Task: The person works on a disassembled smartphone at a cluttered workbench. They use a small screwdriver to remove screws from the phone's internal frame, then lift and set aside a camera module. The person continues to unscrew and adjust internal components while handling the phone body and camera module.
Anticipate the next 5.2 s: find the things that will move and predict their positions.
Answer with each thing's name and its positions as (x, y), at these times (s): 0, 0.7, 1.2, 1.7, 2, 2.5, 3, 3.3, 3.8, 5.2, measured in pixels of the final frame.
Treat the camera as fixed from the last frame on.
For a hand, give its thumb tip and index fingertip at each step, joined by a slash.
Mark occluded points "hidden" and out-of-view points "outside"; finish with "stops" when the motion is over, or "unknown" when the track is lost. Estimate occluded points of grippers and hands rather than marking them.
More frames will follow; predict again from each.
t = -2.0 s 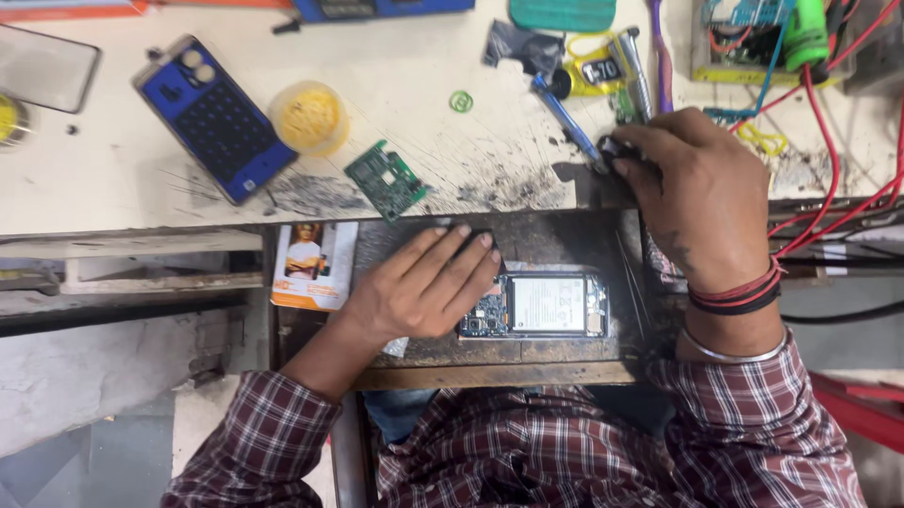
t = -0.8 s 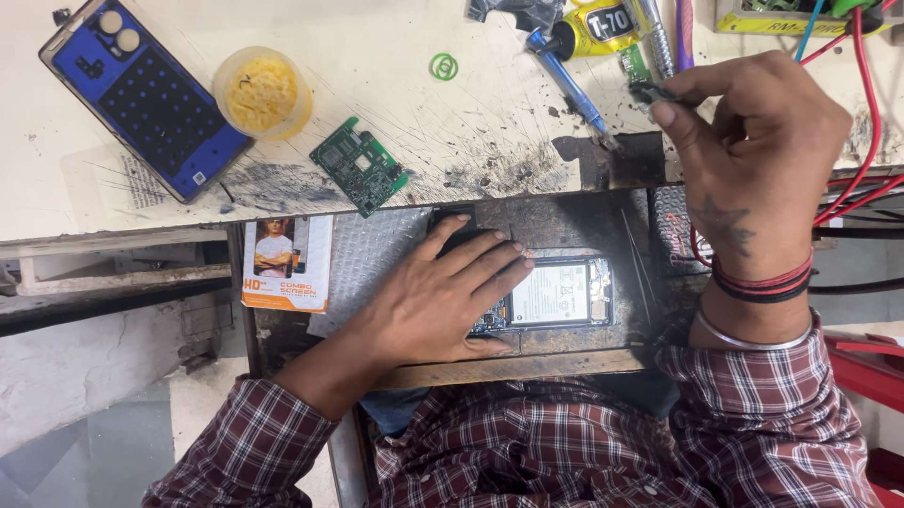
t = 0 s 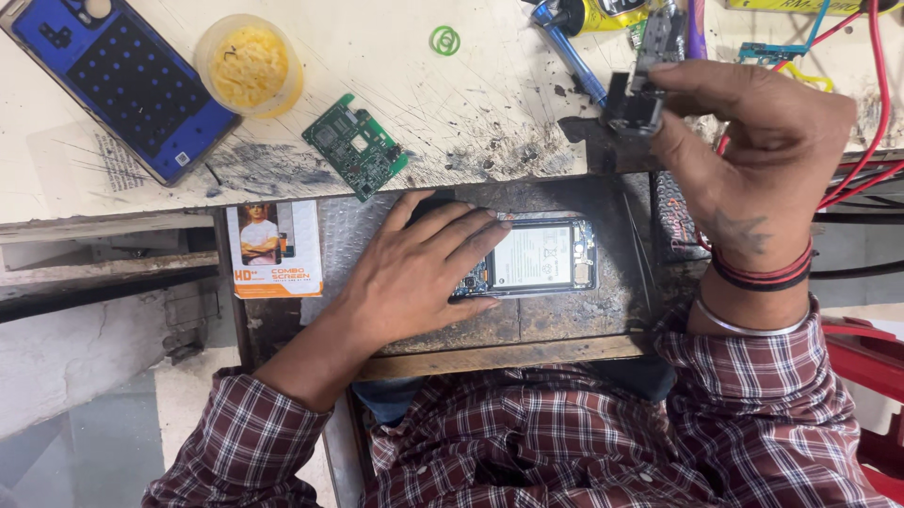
small black speaker cover module: (644, 82) (582, 251) (581, 253) (577, 258) (578, 263) (579, 266) hidden hidden hidden hidden
left hand: (494, 304)/(500, 222) (487, 304)/(493, 225) (486, 308)/(492, 222) (487, 304)/(489, 218) (489, 305)/(492, 220) (487, 307)/(487, 220) (481, 306)/(483, 222) (482, 307)/(482, 223) (487, 304)/(488, 223) (484, 318)/(484, 231)
right hand: (652, 122)/(669, 80) (604, 272)/(606, 217) (583, 275)/(579, 229) (579, 279)/(570, 228) (580, 280)/(579, 231) (563, 303)/(583, 244) (560, 295)/(569, 230) (560, 294)/(570, 234) (566, 301)/(578, 242) (556, 305)/(578, 231)

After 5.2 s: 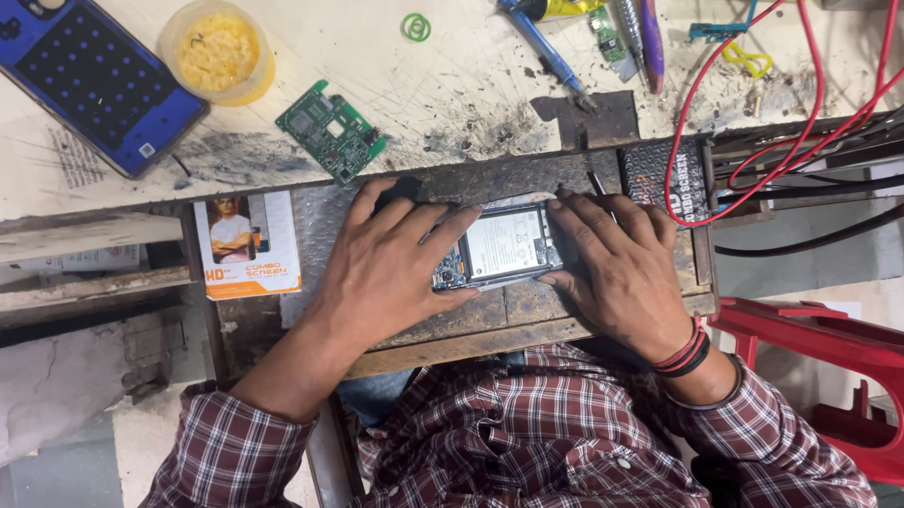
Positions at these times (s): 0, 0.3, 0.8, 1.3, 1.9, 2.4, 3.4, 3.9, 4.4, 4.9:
small blue screwdriver: (547, 52) (547, 52) (547, 52) (547, 52) (547, 52) (557, 47) (607, 0) outside outside (718, 4)
blue and black phone back cover: (95, 76) (95, 76) (95, 76) (95, 76) (95, 76) (95, 76) (77, 90) (80, 125) (351, 91) (446, 59)
left hand: (472, 297)/(467, 209) (472, 296)/(467, 209) (472, 300)/(469, 210) (471, 297)/(466, 211) (478, 302)/(469, 207) (407, 229)/(387, 201) (110, 212)/(88, 202) (107, 262)/(96, 267) (365, 218)/(347, 217) (490, 174)/(477, 170)
right hand: (542, 278)/(558, 203) (543, 279)/(559, 204) (548, 282)/(562, 201) (539, 282)/(547, 213) (625, 122)/(634, 95) (594, 81)/(608, 57) (638, 45)/(662, 25) (649, 38)/(672, 19) (657, 33)/(699, 15) (652, 53)/outside

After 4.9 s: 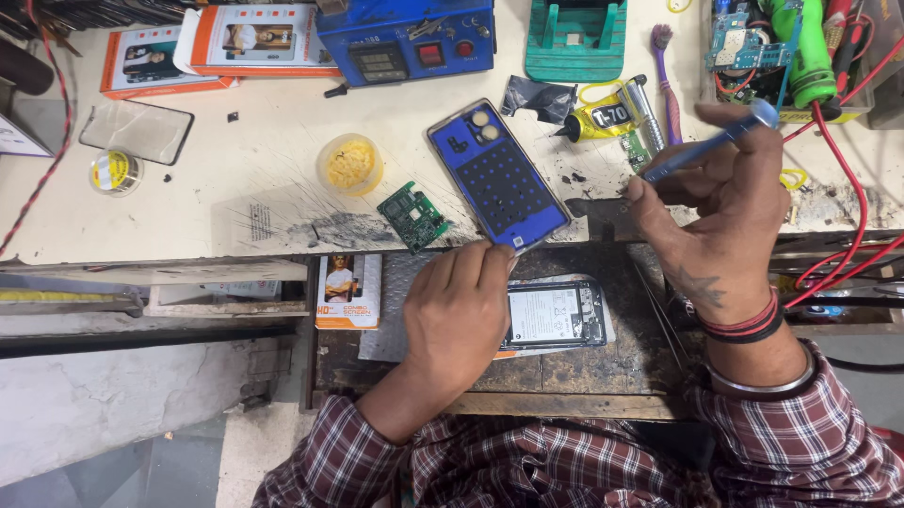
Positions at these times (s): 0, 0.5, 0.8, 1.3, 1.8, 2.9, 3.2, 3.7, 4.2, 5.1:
small blue screwdriver: (698, 150) (666, 179) (641, 176) (622, 190) (660, 191) (630, 221) (620, 224) (603, 230) (592, 240) (612, 215)
blue and black phone back cover: (497, 176) (504, 158) stops
left hand: (508, 259)/(499, 255) (539, 242)/(539, 223) (515, 232)/(507, 215) (486, 228)/(487, 217) (513, 500)/(603, 499) (533, 288)/(523, 246) (526, 276)/(521, 261) (524, 269)/(518, 258) (525, 268)/(514, 260) (536, 285)/(515, 249)
right hand: (636, 184)/(709, 123) (605, 194)/(677, 133) (594, 183)/(612, 170) (574, 196)/(590, 185) (601, 192)/(626, 188) (575, 236)/(630, 165) (568, 240)/(613, 174) (558, 248)/(596, 186) (548, 257)/(569, 231) (569, 241)/(616, 157)

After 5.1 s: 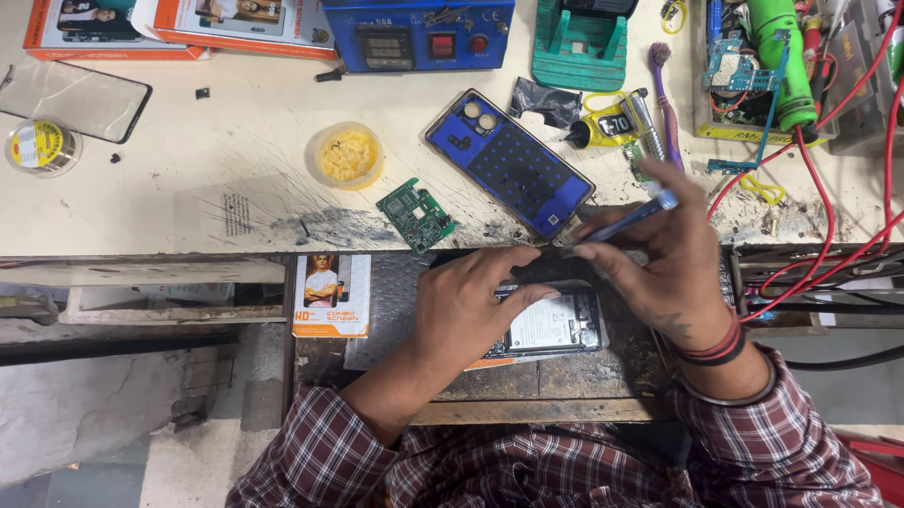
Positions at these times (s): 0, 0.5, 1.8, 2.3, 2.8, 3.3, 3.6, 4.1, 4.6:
small blue screwdriver: (621, 223) (677, 272) (608, 306) (617, 306) (609, 304) (606, 306) (604, 308) (608, 302) (605, 300)
left hand: (552, 292)/(530, 254) (563, 332)/(563, 293) (558, 353)/(567, 292) (556, 354)/(566, 292) (559, 354)/(568, 291) (563, 366)/(570, 289) (563, 367)/(571, 293) stops
right hand: (587, 247)/(645, 166) (652, 284)/(717, 243) (606, 319)/(615, 292) (596, 315)/(616, 278) (599, 315)/(614, 281) (598, 315)/(612, 283) (598, 318)/(605, 287) (601, 317)/(604, 281) (596, 317)/(610, 273)

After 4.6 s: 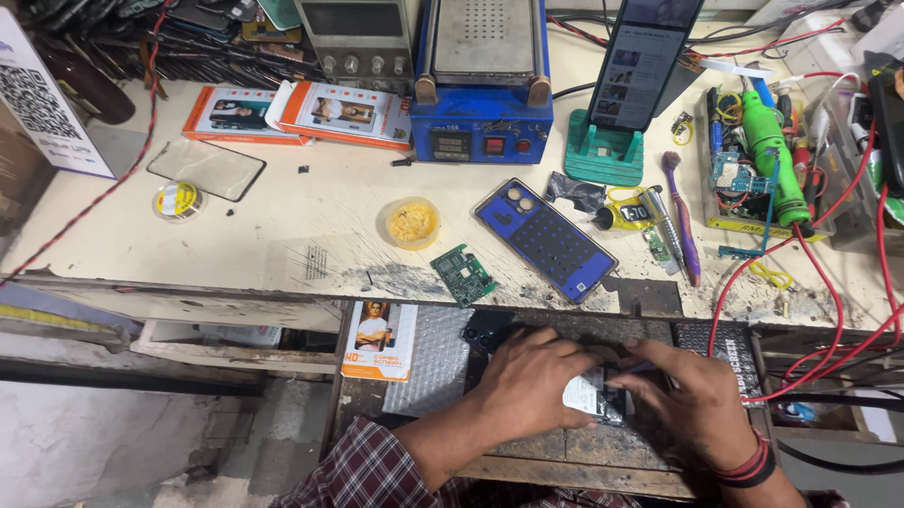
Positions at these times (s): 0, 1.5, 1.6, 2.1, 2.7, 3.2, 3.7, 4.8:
small blue screwdriver: (631, 368) (632, 372) (632, 372) (703, 300) (669, 258) (657, 320) (648, 332) (681, 337)
left hand: (587, 428)/(593, 360) (589, 430)/(593, 360) (590, 429)/(592, 361) (590, 425)/(596, 355) (596, 419)/(598, 346) (596, 362)/(592, 335) (589, 357)/(579, 344) (591, 383)/(582, 343)
right hand: (623, 385)/(636, 343) (620, 393)/(632, 346) (623, 394)/(629, 347) (680, 304)/(735, 272) (648, 257)/(703, 234) (645, 322)/(689, 285) (631, 335)/(679, 299) (660, 340)/(706, 306)

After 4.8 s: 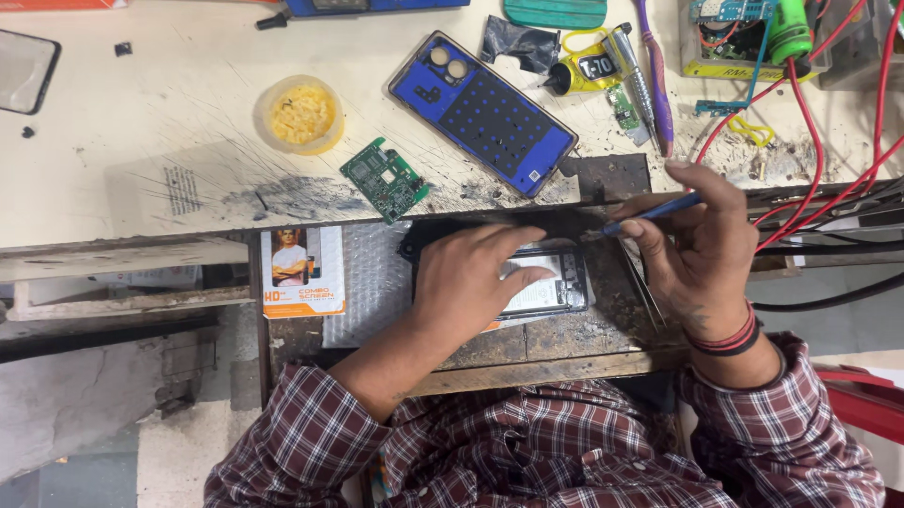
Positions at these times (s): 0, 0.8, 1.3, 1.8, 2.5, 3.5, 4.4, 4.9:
small blue screwdriver: (647, 214) (604, 240) (599, 246) (602, 240) (574, 238) (583, 240) (592, 237) (594, 241)
left hand: (547, 277)/(535, 234) (542, 303)/(538, 249) stops
right hand: (622, 220)/(678, 174) (595, 247)/(615, 213) (589, 255)/(602, 219) (588, 248)/(600, 207) (588, 244)/(591, 207) (582, 249)/(594, 200) (585, 250)/(605, 199) (582, 255)/(605, 202)

